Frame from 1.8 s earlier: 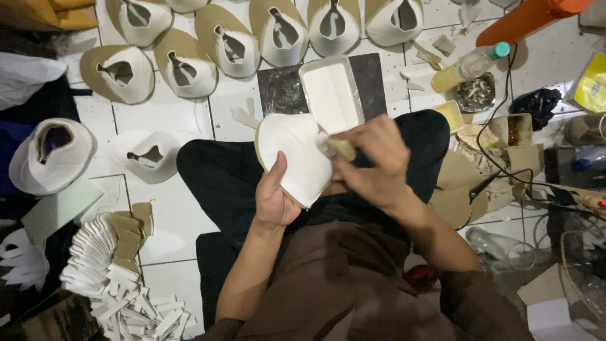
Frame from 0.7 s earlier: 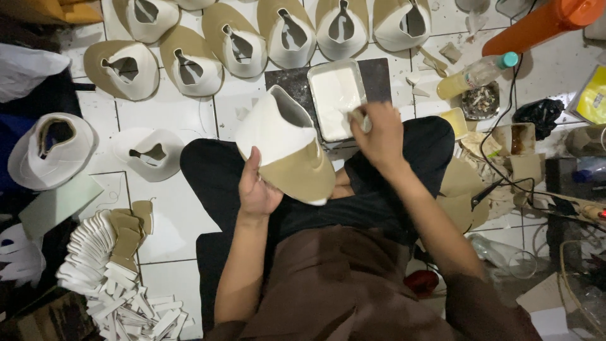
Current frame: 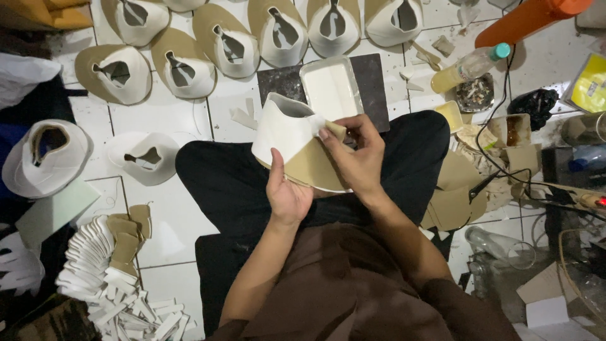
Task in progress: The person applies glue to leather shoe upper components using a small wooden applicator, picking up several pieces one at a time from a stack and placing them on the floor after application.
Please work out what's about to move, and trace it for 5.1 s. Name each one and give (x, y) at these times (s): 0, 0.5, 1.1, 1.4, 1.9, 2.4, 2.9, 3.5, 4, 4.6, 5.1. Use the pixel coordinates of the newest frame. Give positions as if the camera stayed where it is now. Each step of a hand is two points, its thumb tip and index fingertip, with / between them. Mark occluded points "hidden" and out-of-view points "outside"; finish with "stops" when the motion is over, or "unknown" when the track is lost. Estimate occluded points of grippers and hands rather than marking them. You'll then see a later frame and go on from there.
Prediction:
white and tan shoe upper: (298, 145) (293, 138) (303, 152) (306, 152) (303, 157) (304, 162) (307, 161) (308, 160) (305, 150) (313, 163) (310, 158)
small wooden glue applicator: (334, 131) (306, 168) (337, 141) (336, 146) (337, 146) (339, 146) (340, 146) (328, 172) (339, 164) (353, 153) (334, 166)
left hand: (270, 150)/(288, 128) (268, 154)/(293, 127) (267, 158)/(291, 133) (270, 158)/(294, 134) (281, 162)/(315, 142) (287, 163)/(325, 149) (279, 158)/(307, 138) (274, 150)/(303, 131) (282, 159)/(312, 139) (282, 162)/(306, 144) (291, 161)/(327, 147)
right hand: (322, 134)/(337, 125) (307, 166)/(313, 159) (328, 146)/(330, 139) (335, 148)/(333, 139) (322, 165)/(319, 165) (322, 161)/(316, 157) (346, 154)/(340, 146) (339, 176)/(334, 172) (327, 178)/(318, 174) (354, 155)/(346, 149) (330, 170)/(326, 170)

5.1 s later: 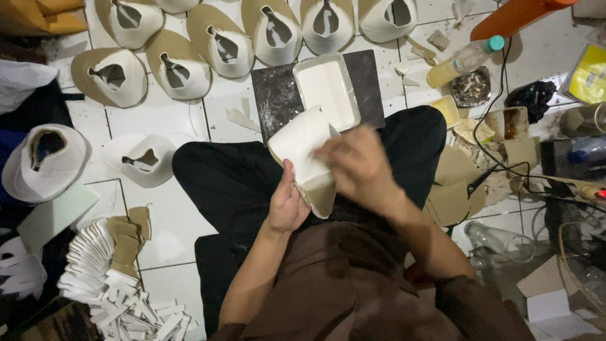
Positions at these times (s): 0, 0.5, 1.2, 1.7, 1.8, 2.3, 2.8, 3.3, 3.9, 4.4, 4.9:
white and tan shoe upper: (303, 156) (296, 152) (280, 154) (273, 158) (262, 150) (294, 165) (297, 167) (292, 159) (282, 154) (276, 162) (282, 120)
small wooden glue applicator: (326, 163) (306, 176) (300, 183) (348, 121) (369, 119) (315, 151) (322, 164) (321, 153) (326, 152) (328, 103) (308, 105)
left hand: (285, 160)/(320, 145) (284, 161)/(301, 140) (286, 172)/(282, 141) (264, 166)/(274, 137) (242, 155)/(256, 123) (243, 149)/(270, 124) (246, 148)/(275, 124) (255, 147)/(291, 119) (281, 176)/(278, 137) (300, 180)/(295, 150) (303, 158)/(289, 130)
right hand: (322, 167)/(318, 167) (310, 173)/(307, 171) (304, 176)/(304, 174) (339, 119)/(338, 113) (357, 118)/(359, 107) (317, 153)/(311, 146) (323, 164)/(315, 160) (321, 161)/(312, 158) (319, 147)/(317, 146) (314, 108)/(310, 103) (298, 115)/(292, 107)

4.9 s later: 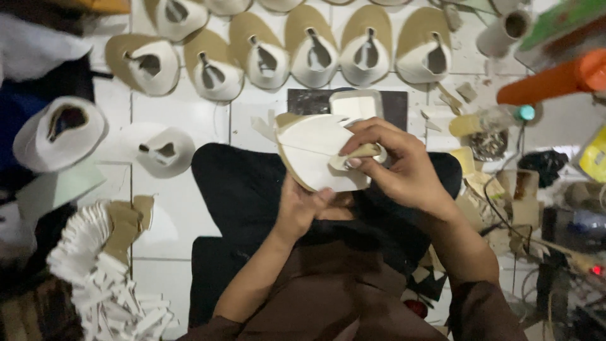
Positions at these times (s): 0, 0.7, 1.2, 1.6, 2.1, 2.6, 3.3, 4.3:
white and tan shoe upper: (317, 152) (261, 131) (439, 34) outside outside hidden hidden hidden
white shoe upper: (162, 152) (162, 152) (162, 152) (162, 152) (162, 152) (162, 152) (162, 152) (169, 183)
left hand: (331, 193)/(321, 161) (243, 159)/(247, 132) (227, 139)/(220, 137) (205, 150)/(218, 162) (221, 137)/(213, 133) (189, 159)/(191, 161) (168, 213)/(172, 206) (166, 188)/(146, 178)
right hand: (346, 162)/(342, 153) (327, 181)/(312, 184) (498, 22)/(485, 7) unknown

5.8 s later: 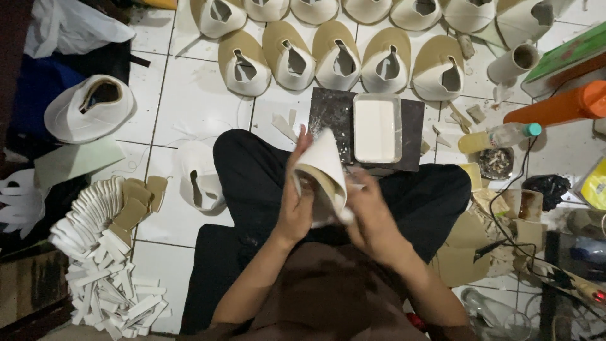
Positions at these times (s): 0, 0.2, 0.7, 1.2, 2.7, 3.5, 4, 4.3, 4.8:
white and tan shoe upper: (322, 177) (339, 216) (355, 172) (356, 154) (190, 151) stops
white and tan shoe upper: (219, 15) (219, 15) (219, 15) (219, 15) (219, 15) (219, 15) (214, 16) (232, 3) (357, 155)
left hand: (303, 176)/(303, 139) (309, 174)/(330, 162) (322, 168)/(329, 166) (276, 173)/(312, 161) (169, 192)/(154, 193) (185, 139)/(165, 113) (208, 24)/(208, 17) outside (338, 226)/(302, 130)
right hand: (345, 213)/(343, 200) (379, 218)/(374, 215) (420, 161)/(399, 153) (410, 179)/(389, 152) (255, 204)/(253, 195) (348, 173)/(341, 172) (368, 170)/(361, 171) (371, 162)/(384, 134) (397, 149)/(400, 121)

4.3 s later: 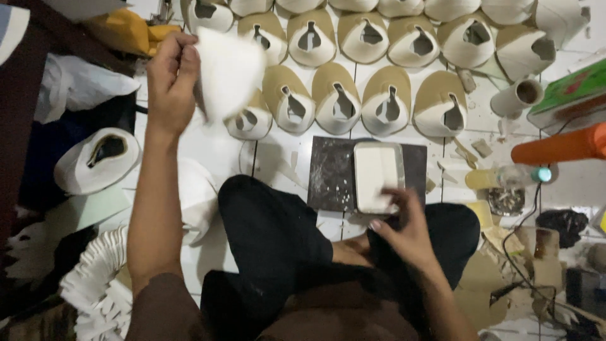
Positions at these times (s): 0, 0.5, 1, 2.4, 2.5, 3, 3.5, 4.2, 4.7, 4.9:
white and tan shoe upper: (227, 74) (362, 240) (352, 296) (275, 206) (236, 216) (191, 205) stops
white and tan shoe upper: (265, 38) (265, 38) (265, 38) (265, 38) (265, 38) (265, 38) (265, 38) (257, 11) (342, 242) (350, 246)
left hand: (196, 54)/(200, 50) (339, 309)/(299, 206) (318, 245)/(337, 226) (242, 209)/(252, 202) (192, 209)/(210, 205) (162, 199)/(165, 203) (180, 135)/(166, 126) (244, 8)/(242, 5) (290, 260)/(288, 177) (320, 259)/(310, 214)
right hand: (374, 224)/(386, 194) (398, 227)/(400, 200) (407, 290)/(389, 281) (343, 252)/(328, 237) (316, 263)/(298, 241) (318, 257)/(304, 242) (346, 240)/(335, 233) (373, 234)/(367, 226) (378, 225)/(371, 193) (393, 256)/(388, 203)

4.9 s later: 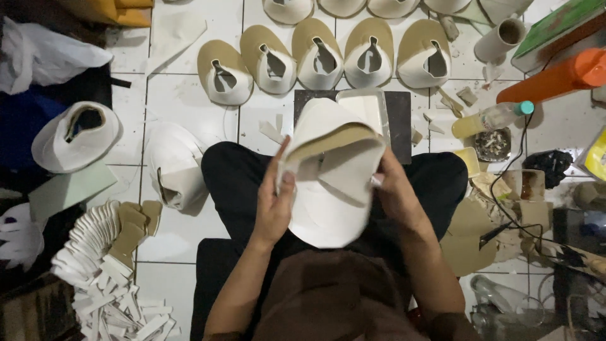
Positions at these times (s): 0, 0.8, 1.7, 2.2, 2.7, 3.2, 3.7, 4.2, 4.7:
white and tan shoe upper: (331, 172) (347, 223) (349, 179) (312, 175) (176, 182) (174, 173) stops
white and tan shoe upper: (289, 9) (289, 9) (289, 9) (289, 9) (289, 9) (289, 9) outside (341, 155) (341, 225)
left hand: (301, 183)/(289, 143) (324, 193)/(328, 182) (308, 200)/(314, 185) (225, 185)/(262, 165) (142, 173)/(131, 174) (220, 63)/(215, 51) outside (293, 125)/(300, 80) (310, 181)/(327, 167)
right hand: (374, 177)/(367, 130) (383, 182)/(369, 172) (433, 177)/(398, 159) (360, 209)/(338, 194) (277, 236)/(262, 214) (362, 176)/(355, 170) (407, 165)/(400, 159) (376, 152)/(374, 116) (377, 234)/(369, 226)

